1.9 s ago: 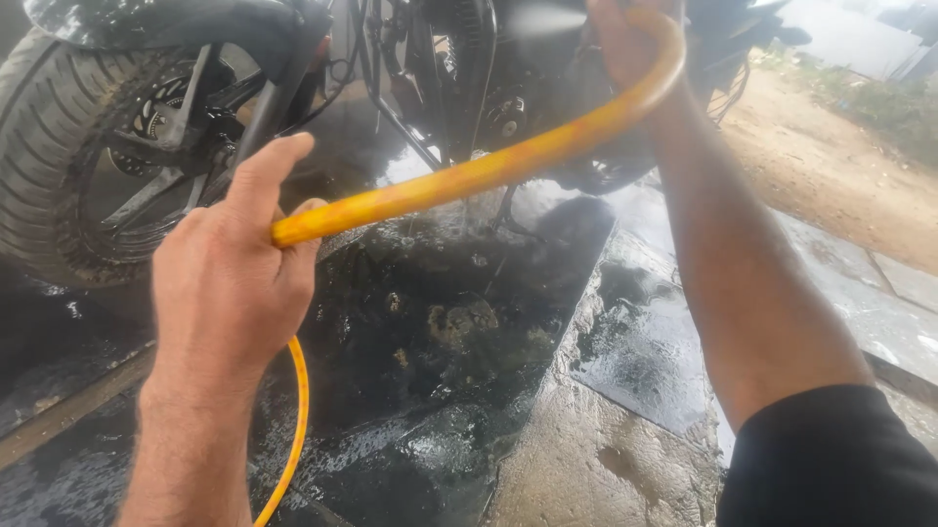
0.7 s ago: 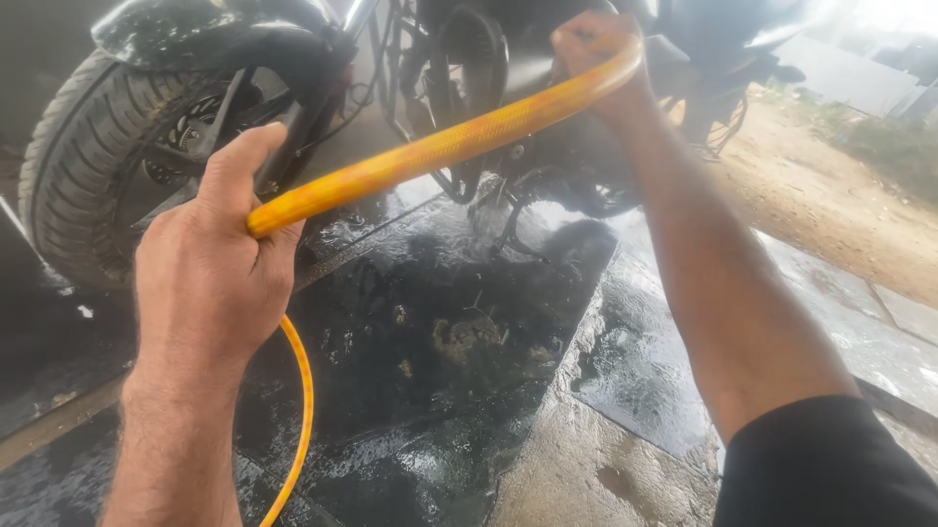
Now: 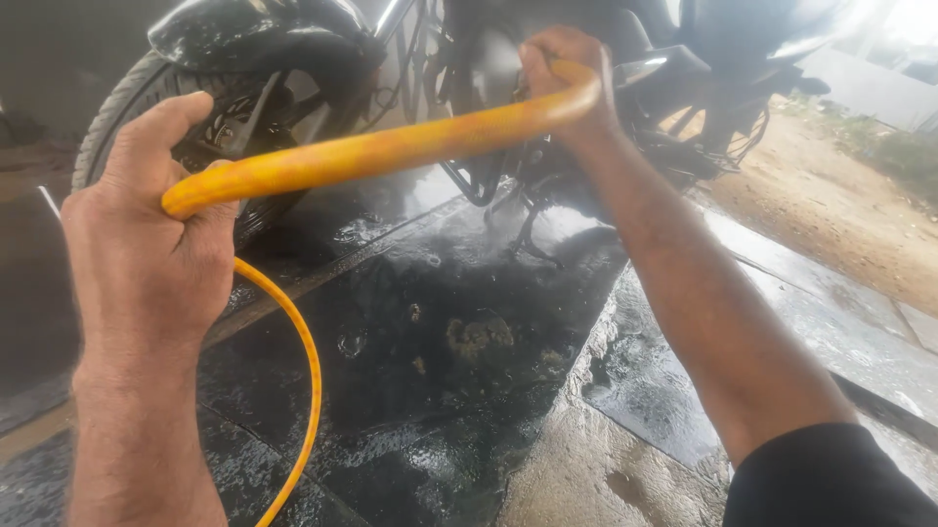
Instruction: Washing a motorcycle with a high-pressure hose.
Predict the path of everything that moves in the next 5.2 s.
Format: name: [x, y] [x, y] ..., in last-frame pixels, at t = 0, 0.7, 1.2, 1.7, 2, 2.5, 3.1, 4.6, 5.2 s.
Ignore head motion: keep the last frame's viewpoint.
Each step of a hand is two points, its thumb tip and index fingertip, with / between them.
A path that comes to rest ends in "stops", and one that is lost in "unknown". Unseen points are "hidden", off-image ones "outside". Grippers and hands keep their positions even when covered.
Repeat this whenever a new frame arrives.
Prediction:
yellow hose with spray nozzle: [388, 149] [387, 90] [382, 92] [314, 64] [311, 37] [466, 236] [496, 293] [454, 284] [459, 267]
left hand: [241, 167]/[197, 102] [198, 143]/[126, 70] [231, 142]/[175, 77] [162, 156]/[124, 102] [175, 154]/[136, 102] [330, 211]/[327, 162] [489, 330]/[469, 299] [444, 296]/[433, 293] [447, 273]/[438, 270]
right hand: [522, 52]/[522, 57] [519, 2]/outside [524, 40]/[517, 37] [467, 70]/[466, 86] [481, 86]/[483, 100] [577, 169]/[573, 168] [513, 223]/[514, 220] [462, 267]/[470, 251] [469, 251]/[475, 236]

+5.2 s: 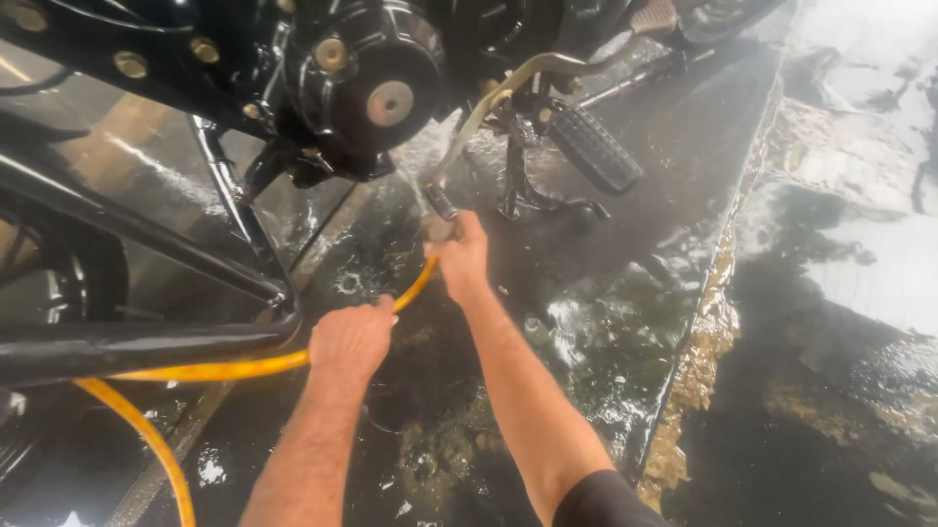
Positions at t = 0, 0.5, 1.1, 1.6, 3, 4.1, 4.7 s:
yellow hose with spray nozzle: [410, 293] [408, 288] [405, 303] [398, 321] [371, 417] hidden hidden
left hand: [387, 321]/[374, 317] [379, 319]/[369, 315] [385, 329]/[375, 324] [382, 343]/[369, 337] [322, 472]/[334, 414] unknown
right hand: [421, 250]/[425, 213] [421, 248]/[429, 214] [420, 254]/[425, 220] [404, 273]/[404, 237] [398, 338]/[401, 299] unknown

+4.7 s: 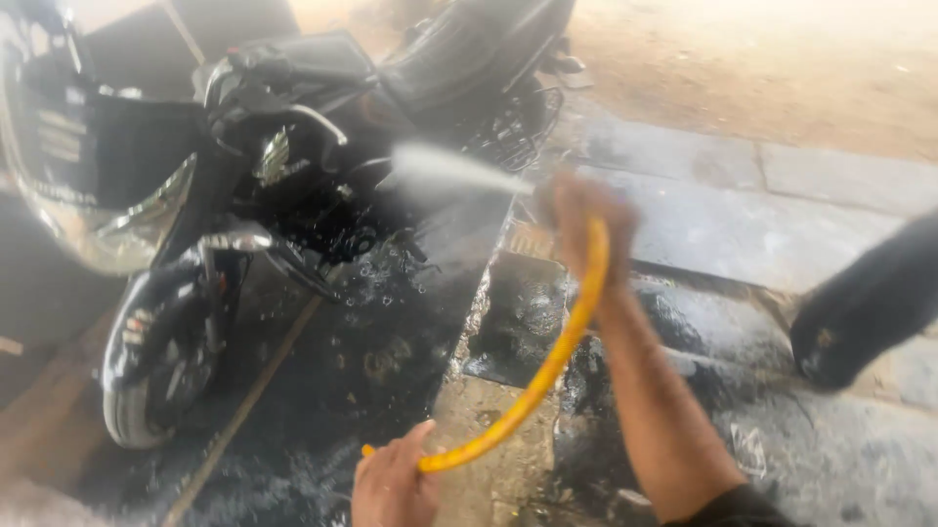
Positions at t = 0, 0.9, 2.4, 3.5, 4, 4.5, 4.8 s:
yellow hose with spray nozzle: [539, 385] [705, 268] [731, 141] [621, 110] outside outside outside
motorcycle handlebar: [249, 81] [249, 81] [249, 81] [249, 81] [235, 76] [198, 58] [208, 59]
left hand: [429, 461]/[427, 422] [573, 340]/[569, 330] [666, 187]/[659, 178] [463, 127]/[432, 146] [308, 104]/[322, 108] [172, 136]/[131, 145] [168, 138]/[117, 138]
right hand: [557, 190]/[542, 205] [674, 136]/[667, 136] [710, 65]/[700, 68] [573, 47]/[568, 47] outside outside outside

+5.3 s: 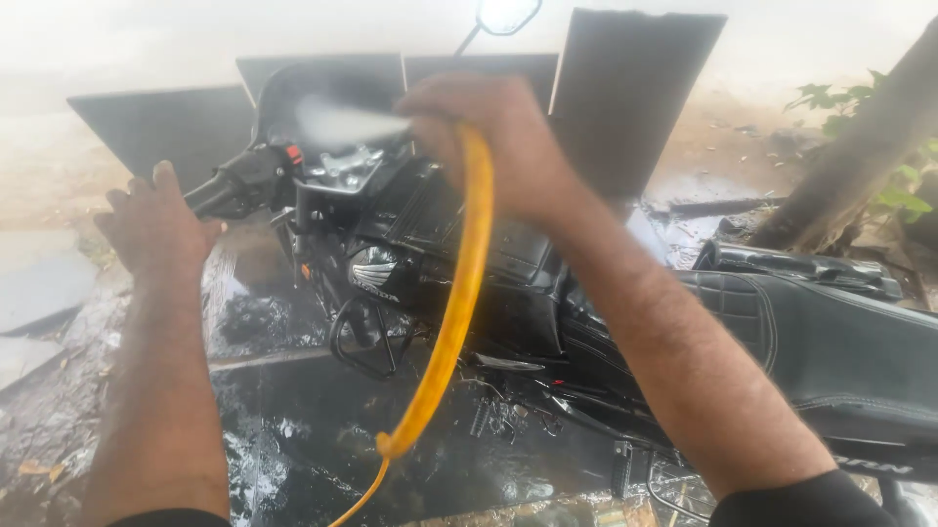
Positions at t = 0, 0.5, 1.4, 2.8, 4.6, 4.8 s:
yellow hose with spray nozzle: [463, 300] [447, 331] [370, 406] outside outside outside
black fuel tank cover: [506, 246] [506, 246] [506, 246] [506, 246] [423, 206] [461, 234]
left hand: [219, 223]/[156, 166] [229, 242]/[173, 165] [203, 198]/[134, 139] [370, 310]/[367, 282] [417, 186]/[415, 189] [521, 298]/[527, 277]
right hand: [416, 124]/[405, 103] [443, 176]/[433, 154] [335, 245]/[325, 231] [550, 374]/[553, 358] [620, 368]/[661, 342] [778, 489]/[768, 435]

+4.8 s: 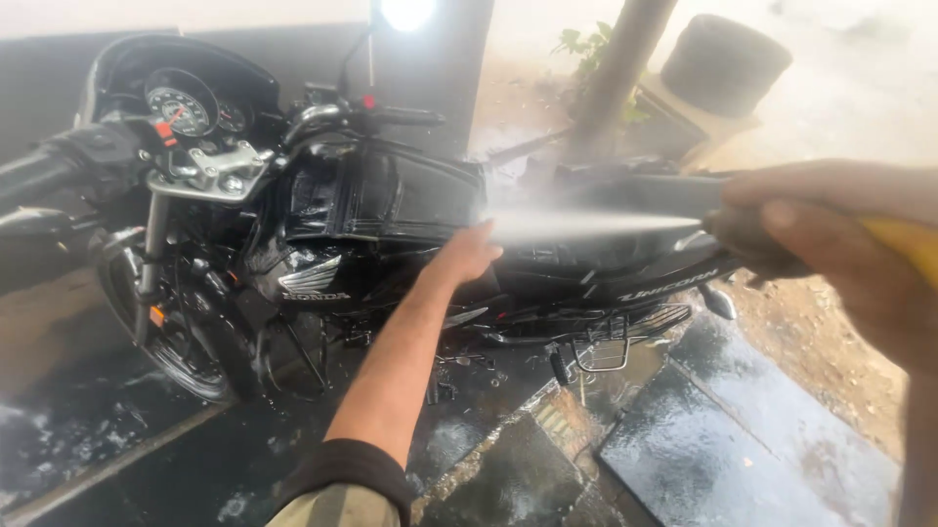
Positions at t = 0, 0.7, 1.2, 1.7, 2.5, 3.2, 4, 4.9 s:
yellow hose with spray nozzle: [901, 242] outside outside outside outside outside outside outside
black fuel tank cover: [410, 193] [430, 201] [430, 201] [430, 201] [430, 201] hidden hidden hidden
right hand: [813, 226]/[760, 221] [916, 314]/[833, 288] outside outside outside outside outside [863, 420]/[844, 410]

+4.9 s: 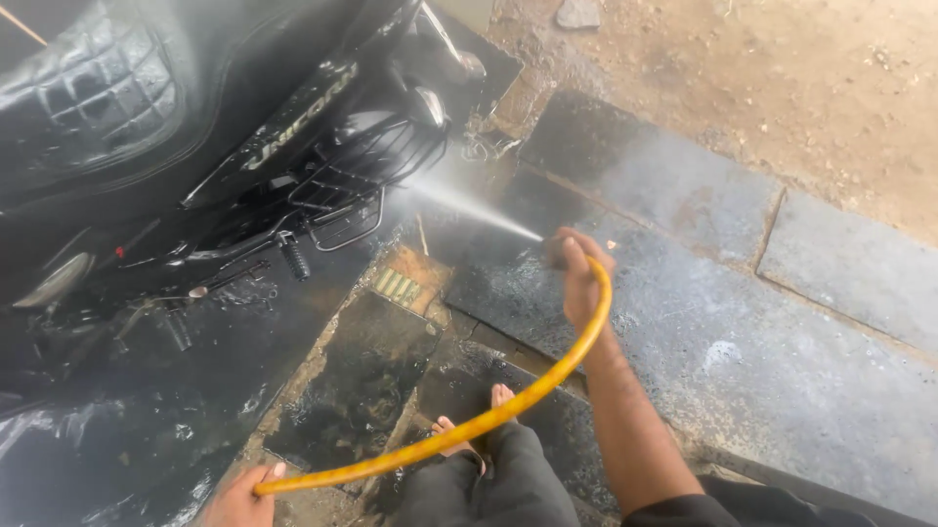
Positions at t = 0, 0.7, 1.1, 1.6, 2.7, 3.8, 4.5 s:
yellow hose with spray nozzle: [491, 419] [453, 353] [429, 341] [404, 346] [405, 336] [405, 312] [390, 300]
right hand: [572, 243]/[562, 232] [469, 249]/[463, 240] [440, 255]/[434, 247] [404, 265]/[395, 260] [404, 264]/[395, 257] [346, 261]/[339, 258] [330, 280]/[324, 276]

